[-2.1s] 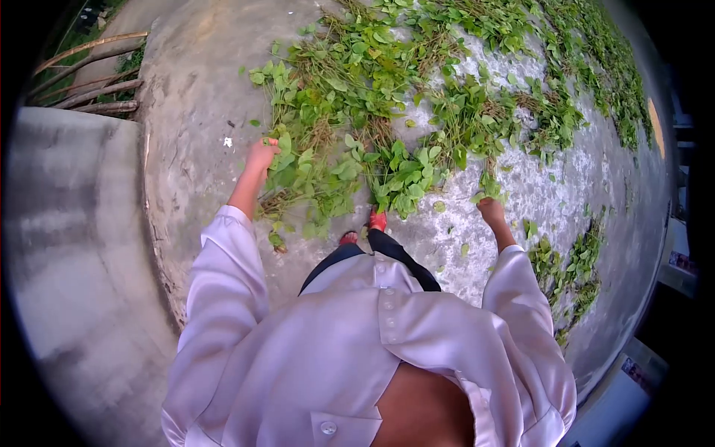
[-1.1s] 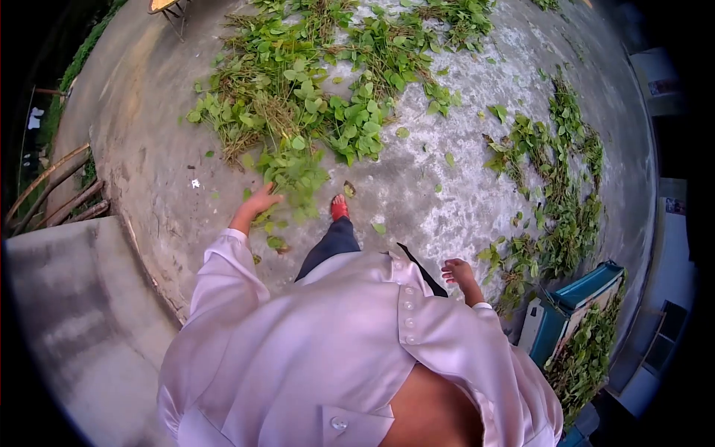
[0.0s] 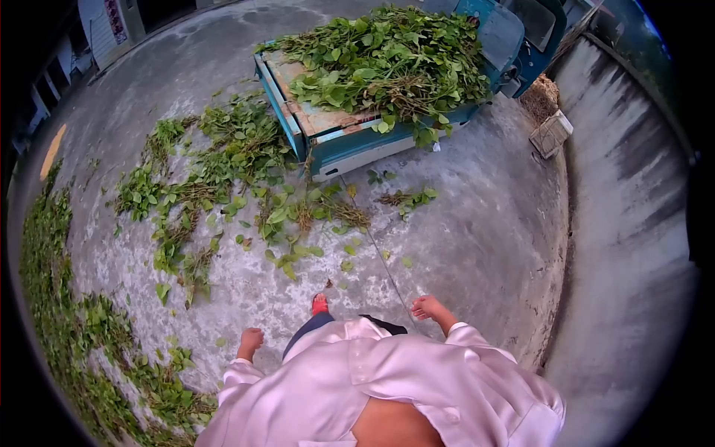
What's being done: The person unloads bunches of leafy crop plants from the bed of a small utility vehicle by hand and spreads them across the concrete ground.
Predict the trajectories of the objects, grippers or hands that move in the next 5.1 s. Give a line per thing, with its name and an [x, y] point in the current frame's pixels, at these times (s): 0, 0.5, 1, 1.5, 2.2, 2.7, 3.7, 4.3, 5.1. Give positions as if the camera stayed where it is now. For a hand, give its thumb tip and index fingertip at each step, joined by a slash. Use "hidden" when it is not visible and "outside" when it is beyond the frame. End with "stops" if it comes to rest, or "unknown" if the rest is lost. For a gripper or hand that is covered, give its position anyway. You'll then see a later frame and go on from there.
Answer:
bunch of leafy bean plants with brown pods: [416, 95] [416, 95] [416, 95] [416, 95] [416, 95] [420, 87] [394, 237] [453, 339] [345, 386]
left hand: [262, 333]/[262, 330] [313, 231]/[312, 229] [389, 168]/[384, 174] [418, 104]/[408, 120] [413, 93]/[415, 101] [418, 88]/[424, 91] [413, 281]/[400, 289] [461, 358]/[463, 362] [338, 363]/[334, 366]
right hand: [414, 304]/[412, 304] [441, 288]/[440, 288] [472, 172]/[476, 169] [458, 90]/[464, 77] [428, 66]/[427, 56] [435, 71]/[432, 69] [381, 201]/[358, 194] [379, 223]/[378, 222] [435, 191]/[433, 190]

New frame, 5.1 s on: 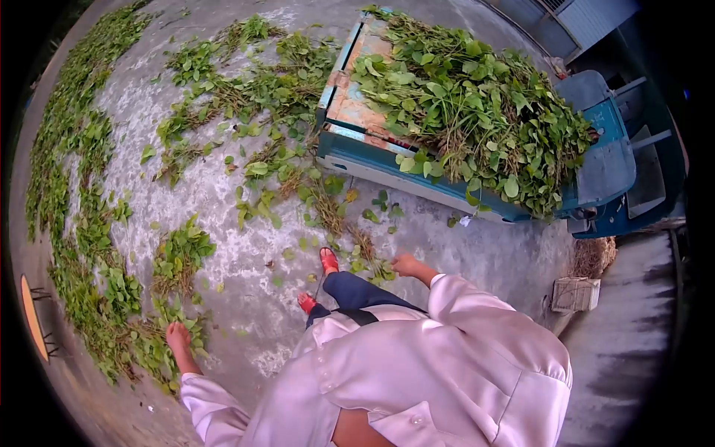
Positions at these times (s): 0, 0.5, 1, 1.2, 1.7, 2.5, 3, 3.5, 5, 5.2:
bunch of leafy bean plants with grass blades: [452, 129] [452, 129] [452, 129] [452, 129] [459, 143] [302, 149] [170, 299] [196, 338] [298, 178] [298, 178]
large bunch of leafy bean plants: hidden [482, 104] [482, 104] [482, 104] [482, 104] [482, 104] [482, 104] [482, 104] [482, 104] [458, 130]
left hand: [176, 322]/[174, 321] [344, 169]/[322, 155] [477, 122]/[450, 101] [473, 133]/[446, 114] [447, 136]/[439, 131] [308, 175]/[295, 164] [196, 299]/[198, 299] [196, 331]/[199, 327] [442, 121]/[424, 138] [448, 113]/[432, 128]
right hand: [391, 270]/[393, 266] [495, 191]/[508, 186] [506, 155]/[517, 157] [506, 153]/[515, 157] [500, 149]/[500, 150] [331, 165]/[329, 156] [144, 150]/[143, 142] [368, 210]/[368, 211] [489, 122]/[498, 125] [488, 122]/[487, 126]

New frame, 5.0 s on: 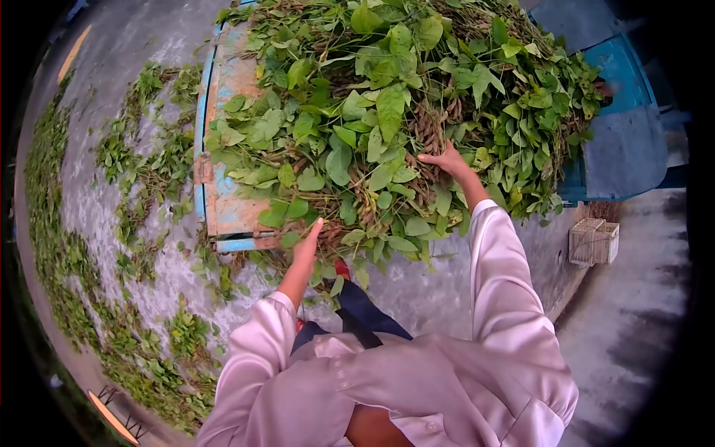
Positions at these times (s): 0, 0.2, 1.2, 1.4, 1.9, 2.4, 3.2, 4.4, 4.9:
large bunch of leafy bean plants: [378, 173] [378, 174] [345, 154] [323, 158] [209, 223] [77, 320] [215, 410] [184, 413] [160, 405]
left hand: [322, 222]/[314, 238] [328, 202]/[323, 215] [312, 200]/[303, 212] [314, 192]/[301, 194] [188, 271]/[197, 265] [108, 366]/[111, 364] [220, 422]/[219, 417] [175, 428]/[176, 426] [141, 410]/[146, 410]
right hand: [422, 157]/[445, 140] [415, 171]/[418, 170] [377, 199]/[381, 183] [365, 205]/[366, 206] [225, 281]/[226, 278] [51, 305]/[49, 303] [136, 297]/[137, 296] [166, 309]/[169, 308] [184, 320]/[187, 316]

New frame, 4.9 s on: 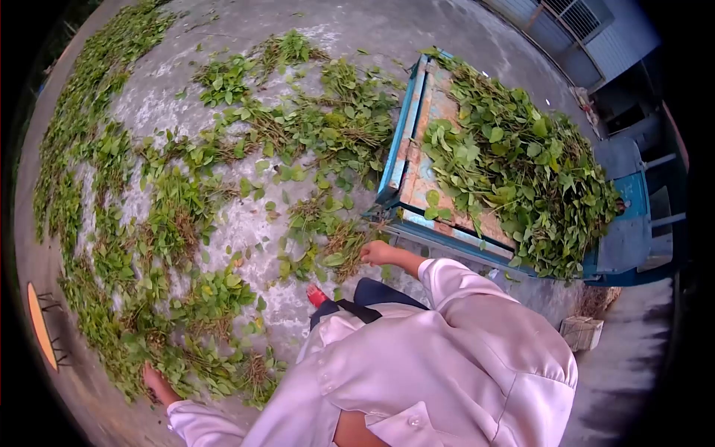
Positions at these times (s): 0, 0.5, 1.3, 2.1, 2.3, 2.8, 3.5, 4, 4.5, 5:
bunch of long-stemmed leafy bean plants: [536, 218] [536, 218] [536, 218] [536, 218] [538, 238] [539, 244] [534, 256] [466, 266] [298, 338] [238, 281]
small bunch of bean plants with brown pods: hidden hidden hidden [543, 229] [544, 232] [537, 239] [510, 282] [450, 326] [313, 406] [280, 411]
left hand: [143, 360]/[147, 363] [319, 264]/[317, 262] [508, 239]/[495, 229] [544, 239]/[538, 216] [545, 237]/[543, 216] [540, 236]/[537, 231] [517, 271]/[514, 265] [454, 316]/[450, 311] [313, 406]/[305, 402] [281, 425]/[269, 423]
right hand: [364, 260]/[365, 258] [476, 282]/[481, 280] [571, 277]/[560, 286] [566, 241]/[560, 244] [557, 242]/[552, 244] [565, 249]/[562, 252] [569, 256]/[568, 254] [514, 261]/[512, 256] [309, 334]/[308, 328] [217, 266]/[215, 263]

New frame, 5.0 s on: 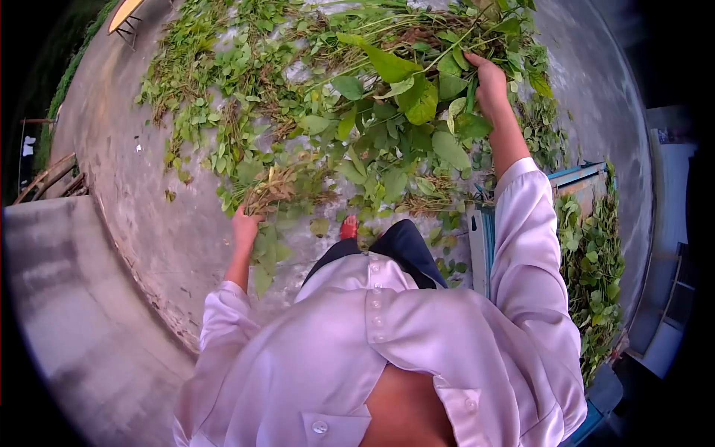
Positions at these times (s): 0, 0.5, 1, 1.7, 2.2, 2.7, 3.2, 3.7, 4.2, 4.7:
bunch of long-stemmed leafy bean plants: [419, 89] [507, 91] [503, 130] outside [496, 30] outside [477, 13] stops
small bunch of bean plants with brown pods: [277, 207] [296, 172] [328, 114] outside outside outside outside outside outside hidden
left hand: [261, 216]/[253, 203] [279, 184]/[271, 177] [319, 119]/[310, 115] outside outside outside outside outside outside outside
right hand: [469, 53]/[464, 53] [541, 78]/[538, 79] [539, 105]/[537, 106] outside [524, 10]/[524, 12] outside outside [533, 63]/[533, 67] [526, 89]/[523, 90] [521, 105]/[519, 105]

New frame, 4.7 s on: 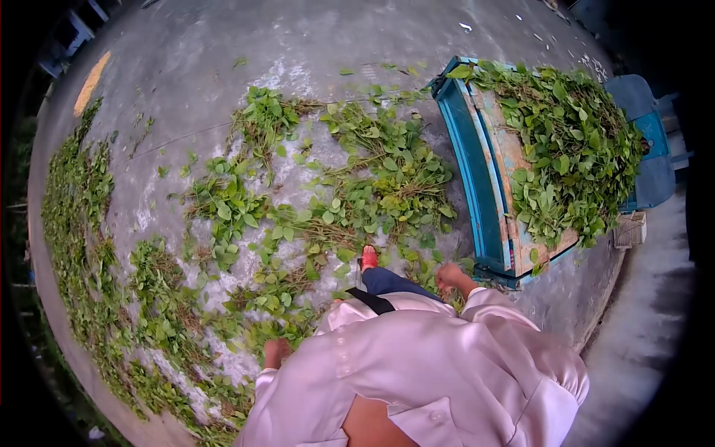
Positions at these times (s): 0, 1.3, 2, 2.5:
left hand: [284, 337]/[287, 344] [285, 49]/[285, 51] [372, 6]/[370, 8] outside
right hand: [439, 280]/[438, 282] [395, 121]/[393, 124] [459, 50]/[457, 53] [471, 38]/[464, 41]

